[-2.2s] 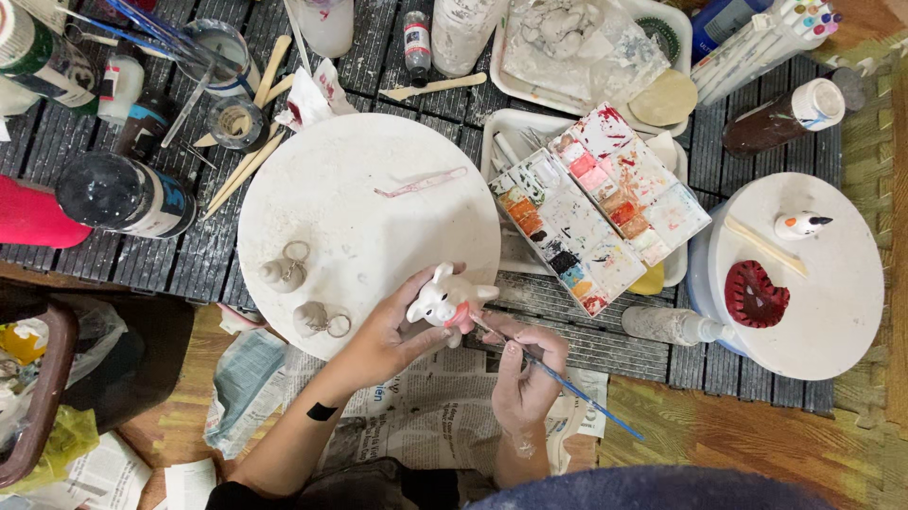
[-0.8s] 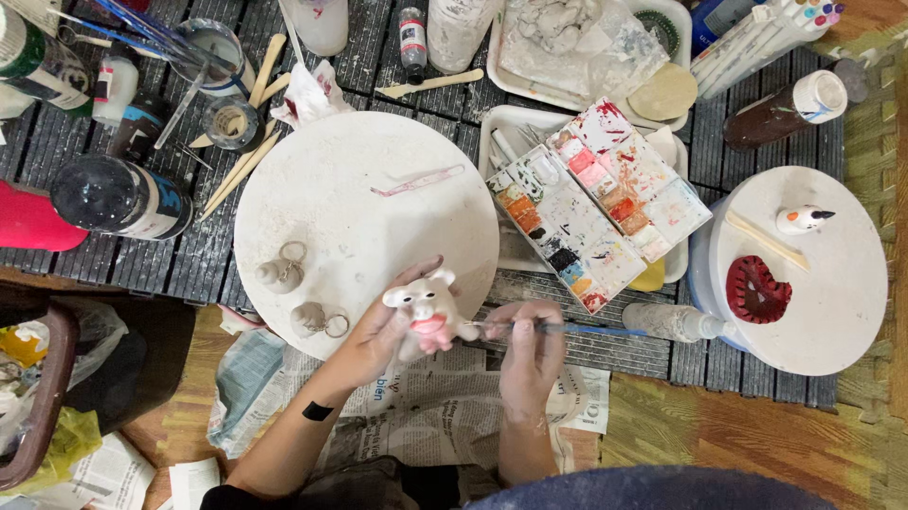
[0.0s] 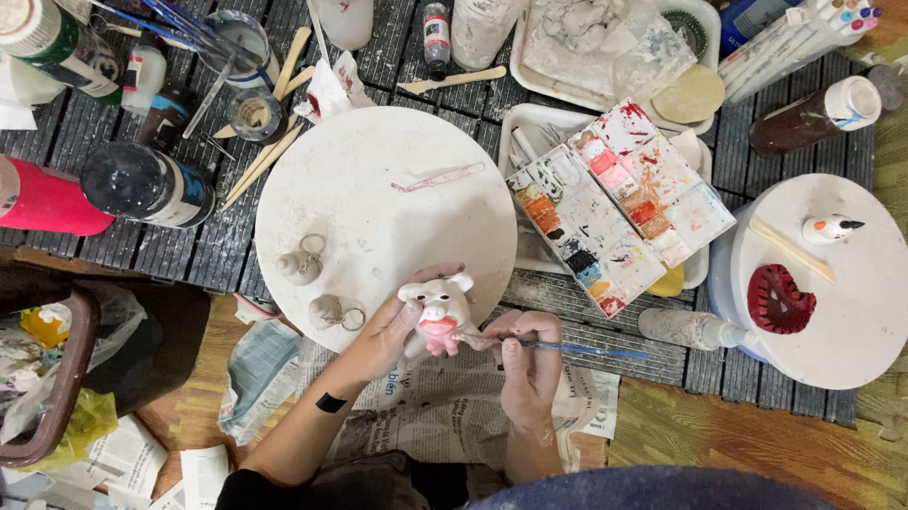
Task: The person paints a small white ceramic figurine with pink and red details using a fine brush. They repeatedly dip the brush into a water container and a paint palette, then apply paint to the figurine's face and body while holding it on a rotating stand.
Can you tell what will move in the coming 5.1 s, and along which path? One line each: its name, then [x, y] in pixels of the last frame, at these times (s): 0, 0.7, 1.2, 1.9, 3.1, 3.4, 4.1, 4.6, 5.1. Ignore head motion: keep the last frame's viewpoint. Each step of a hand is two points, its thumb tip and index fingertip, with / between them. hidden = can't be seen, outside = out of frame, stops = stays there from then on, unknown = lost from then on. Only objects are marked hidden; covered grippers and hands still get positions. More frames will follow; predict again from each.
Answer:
white and pink ceramic figurine: [440, 313] [440, 314] [441, 314] [440, 315] [445, 307] [447, 305] [438, 293] stops
blue-handled fine paintbrush: [556, 347] [556, 349] [557, 344] [563, 348] [572, 338] [570, 342] [560, 357] [547, 375] [553, 375]
left hand: [413, 299]/[455, 269] [415, 300]/[455, 271] [414, 301]/[456, 271] [411, 292]/[457, 270] [420, 301]/[454, 262] [427, 300]/[455, 258] [409, 279]/[443, 251] [418, 283]/[444, 248] [424, 287]/[443, 247]
right hand: [508, 341]/[516, 327] [502, 341]/[508, 329] [506, 341]/[511, 329] [520, 340]/[527, 326] [545, 327]/[549, 322] [539, 329]/[542, 325] [531, 350]/[534, 340] [506, 359]/[513, 348] [508, 354]/[515, 346]

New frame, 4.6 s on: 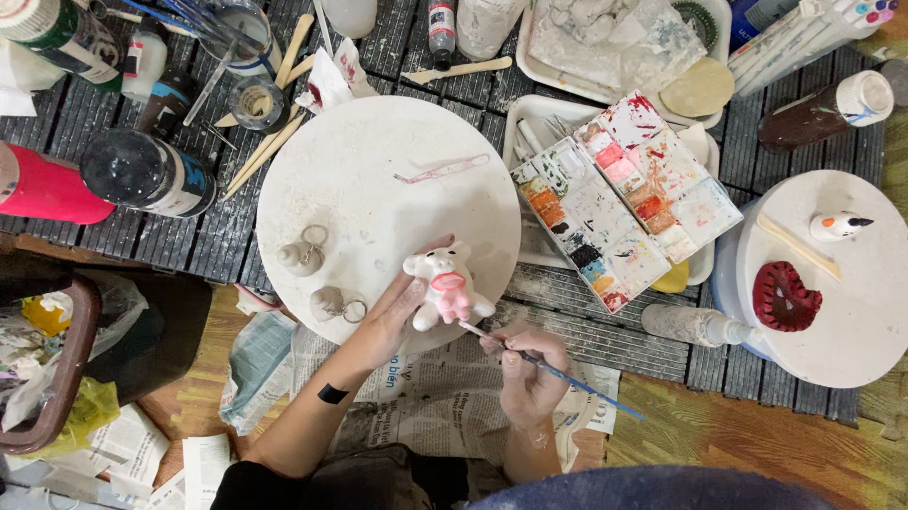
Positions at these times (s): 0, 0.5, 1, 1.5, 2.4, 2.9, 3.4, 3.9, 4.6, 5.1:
blue-handled fine paintbrush: [550, 370] [556, 370] [563, 375] [561, 383] [543, 385] [539, 387] [533, 384] [533, 385] [739, 287] [698, 165]
left hand: [421, 277]/[447, 241] [426, 281]/[446, 239] [433, 287]/[445, 238] [432, 283]/[444, 237] [443, 296]/[448, 239] [453, 307]/[451, 241] [458, 312]/[451, 241] [457, 308]/[452, 241] [444, 292]/[432, 226] [442, 282]/[436, 228]
right hand: [509, 353]/[516, 342] [511, 348]/[518, 340] [513, 352]/[524, 339] [511, 349]/[516, 338] [506, 354]/[516, 340] [501, 345]/[511, 336] [498, 339]/[507, 333] [498, 342]/[508, 334] [707, 246]/[712, 242] [673, 161]/[686, 163]

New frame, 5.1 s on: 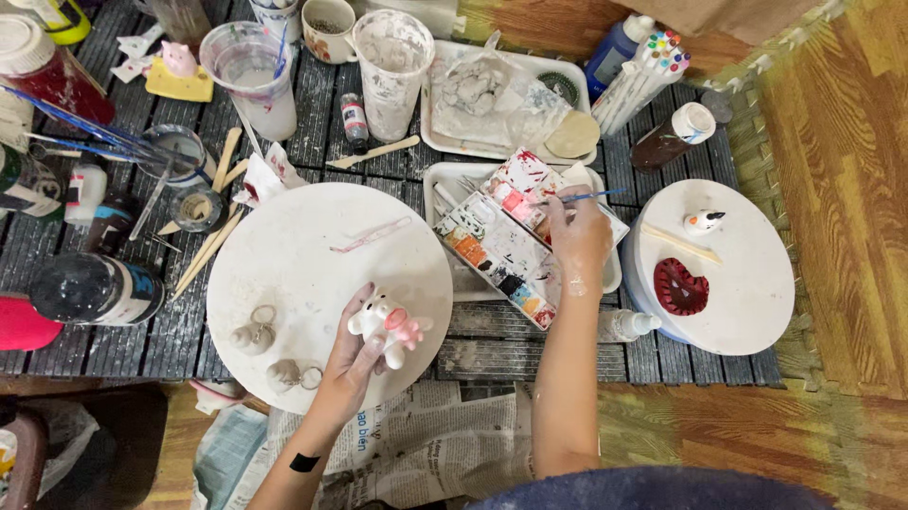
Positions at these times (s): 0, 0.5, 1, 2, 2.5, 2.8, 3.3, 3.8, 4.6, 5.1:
white and pink ceramic figurine: [387, 327] [387, 324] [386, 325] [375, 322] [374, 321] [376, 322] [373, 325] [376, 327] [371, 329] [367, 333]
blue-handled fine paintbrush: [572, 198] [579, 200] [592, 195] [482, 334] [494, 373] [486, 370] [493, 381] [501, 382] [498, 372] [483, 354]
left hand: [379, 335]/[369, 289] [377, 333]/[371, 288] [374, 335]/[368, 290] [344, 317]/[377, 303] [344, 317]/[375, 298] [345, 319]/[376, 301] [341, 321]/[372, 287] [361, 347]/[371, 285] [350, 346]/[372, 289] [344, 347]/[375, 296]
right hand: [553, 199]/[563, 198] [553, 200]/[560, 197] [563, 195]/[571, 192] [483, 331]/[473, 329] [456, 361]/[457, 351] [447, 359]/[445, 353] [456, 364]/[453, 356] [472, 366]/[470, 354] [461, 360]/[465, 351] [442, 352]/[444, 344]

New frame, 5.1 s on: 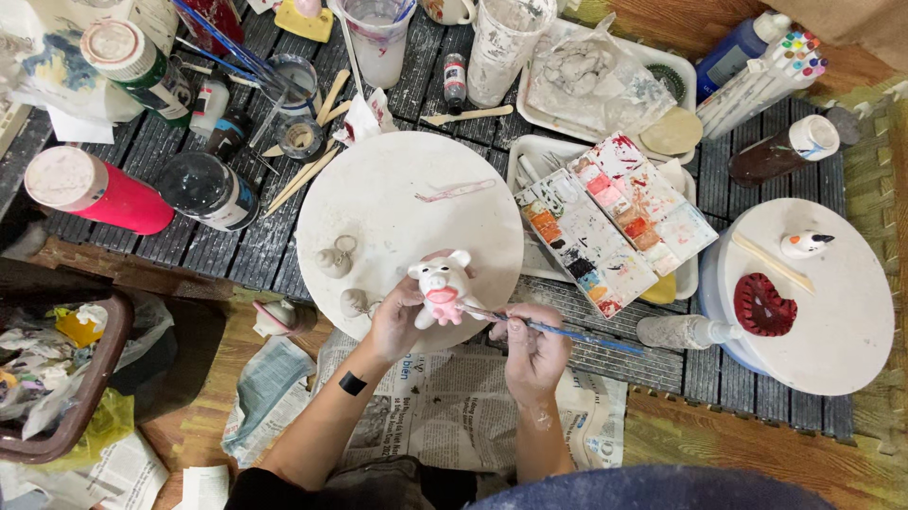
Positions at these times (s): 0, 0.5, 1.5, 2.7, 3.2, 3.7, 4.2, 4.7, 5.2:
blue-handled fine paintbrush: [553, 330] [554, 328] [567, 348] [535, 365] [538, 367] [556, 368] [560, 364] [555, 345] [559, 346]
right hand: [513, 320]/[516, 313] [517, 318]/[518, 311] [533, 336]/[538, 329] [502, 337]/[516, 335] [509, 346]/[514, 338] [528, 345]/[529, 337] [534, 345]/[536, 335] [528, 327]/[534, 319] [529, 325]/[534, 316]

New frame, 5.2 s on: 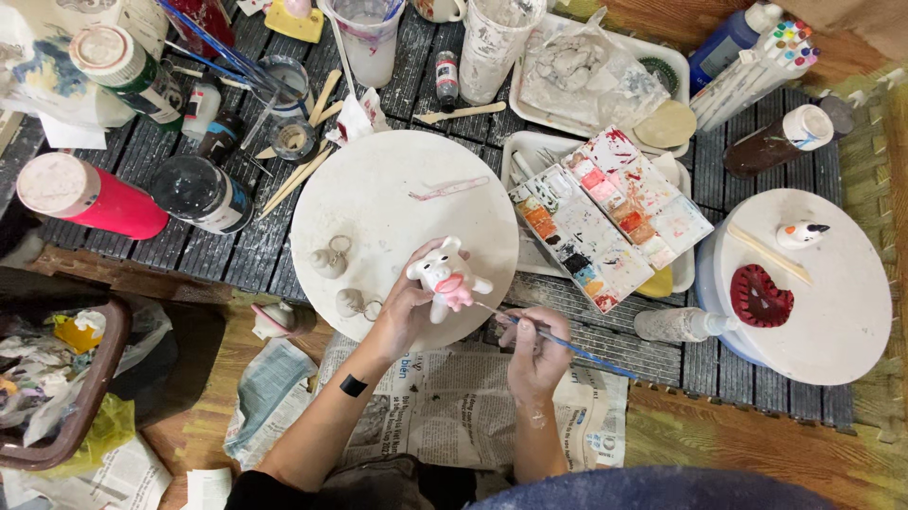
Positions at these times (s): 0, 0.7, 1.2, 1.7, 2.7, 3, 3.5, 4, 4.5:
blue-handled fine paintbrush: [555, 340] [535, 352] [530, 346] [531, 343] [545, 343] [539, 344] [546, 348] stops
left hand: [429, 297]/[446, 240] [412, 274]/[444, 254] [413, 273]/[443, 263] [419, 271]/[442, 258] [413, 261]/[445, 276] [415, 265]/[444, 265] [427, 290]/[447, 241] [415, 295]/[451, 255] [417, 294]/[451, 255]
right hand: [524, 320]/[529, 311] [500, 331]/[502, 322] [490, 322]/[495, 316] [498, 322]/[500, 315] [505, 321]/[520, 316] [501, 325]/[509, 322] [503, 322]/[519, 319] [513, 328]/[524, 324] [502, 329]/[514, 323]

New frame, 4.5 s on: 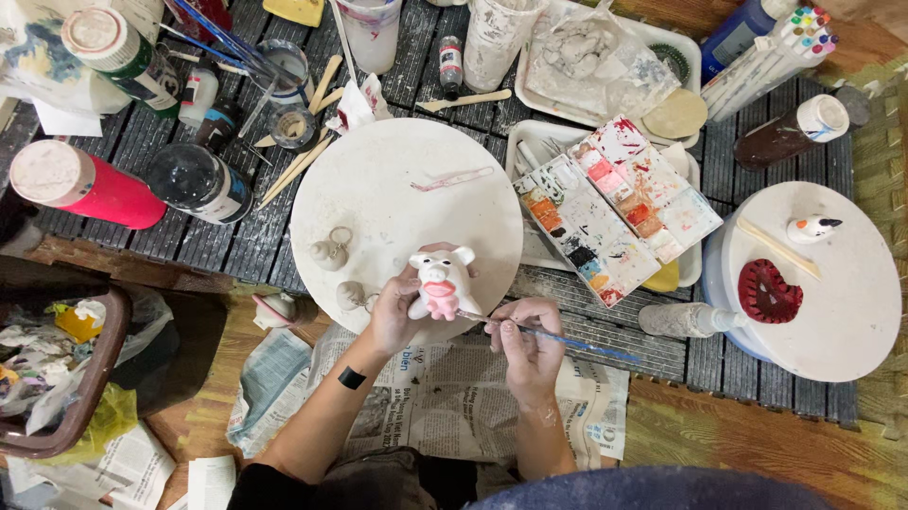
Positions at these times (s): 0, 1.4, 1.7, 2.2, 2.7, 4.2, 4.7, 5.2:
blue-handled fine paintbrush: [550, 336] [541, 362] [540, 365] [535, 365] [544, 360] [558, 310] [558, 312] [557, 330]
right hand: [505, 322]/[517, 316] [493, 323]/[512, 320] [490, 324]/[509, 320] [484, 327]/[502, 322] [496, 326]/[511, 322] [509, 298]/[516, 290] [515, 300]/[521, 294] [511, 313]/[521, 306]

